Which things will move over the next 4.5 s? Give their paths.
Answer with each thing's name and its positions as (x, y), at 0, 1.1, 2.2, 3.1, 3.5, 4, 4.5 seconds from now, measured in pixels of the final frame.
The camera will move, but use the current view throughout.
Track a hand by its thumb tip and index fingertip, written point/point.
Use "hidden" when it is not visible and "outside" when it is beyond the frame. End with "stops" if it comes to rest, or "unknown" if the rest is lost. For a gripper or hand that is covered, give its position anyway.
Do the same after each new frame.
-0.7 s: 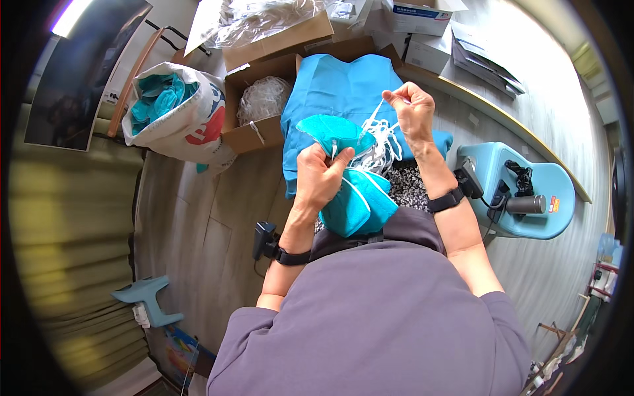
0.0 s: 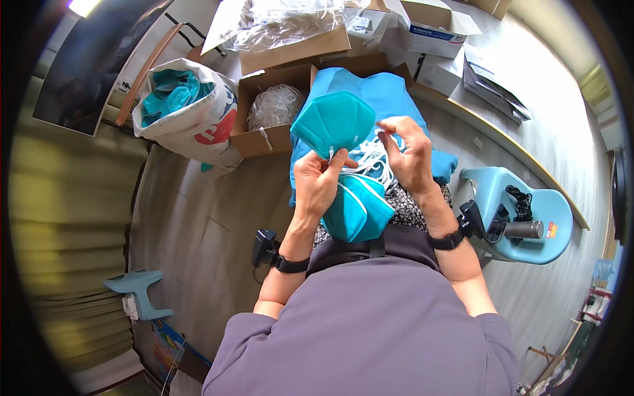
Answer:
stack of teal face masks: (345, 168) (361, 193) (342, 126) (180, 91) stops
bundle of white elastic straps: (372, 160) (372, 160) (372, 160) (372, 160) (358, 113) (344, 113) (246, 67)
single white elastic strap: (381, 134) (420, 147) hidden hidden hidden hidden hidden
left hand: (346, 150)/(348, 153) (352, 164)/(340, 180) (304, 106)/(327, 109) (193, 76)/(175, 78) (374, 184)/(367, 129) (346, 144)/(349, 144) (227, 70)/(234, 68)
right hand: (381, 136)/(382, 125) (423, 110)/(424, 113) (336, 149)/(341, 117) (410, 112)/(411, 108) (386, 166)/(392, 145) (405, 137)/(403, 133) (388, 179)/(385, 171)

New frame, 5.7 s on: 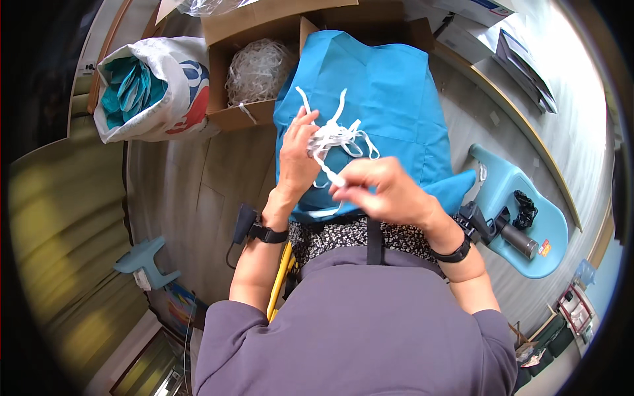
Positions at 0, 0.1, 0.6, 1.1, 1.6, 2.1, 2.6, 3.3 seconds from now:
bundle of white elastic straps: (332, 137) (328, 140) (370, 138) (368, 150) (359, 146) (204, 41) (257, 62) (257, 62)
single white elastic strap: (334, 178) (368, 158) hidden hidden hidden hidden hidden hidden
single white elastic strap: hidden (392, 215) (391, 213) (408, 266) hidden hidden hidden hidden
left hand: (326, 144)/(322, 123) (320, 146)/(316, 127) (377, 157)/(383, 127) (369, 129)/(376, 130) (371, 138)/(373, 136) (202, 19)/(204, 23) (304, 64)/(292, 49) (341, 70)/(333, 66)
right hand: (341, 190)/(342, 183) (383, 159)/(382, 148) (392, 219)/(403, 208) (418, 229)/(424, 224) (391, 139)/(385, 132) (403, 144)/(399, 140) (399, 142)/(396, 138) (459, 9)/outside

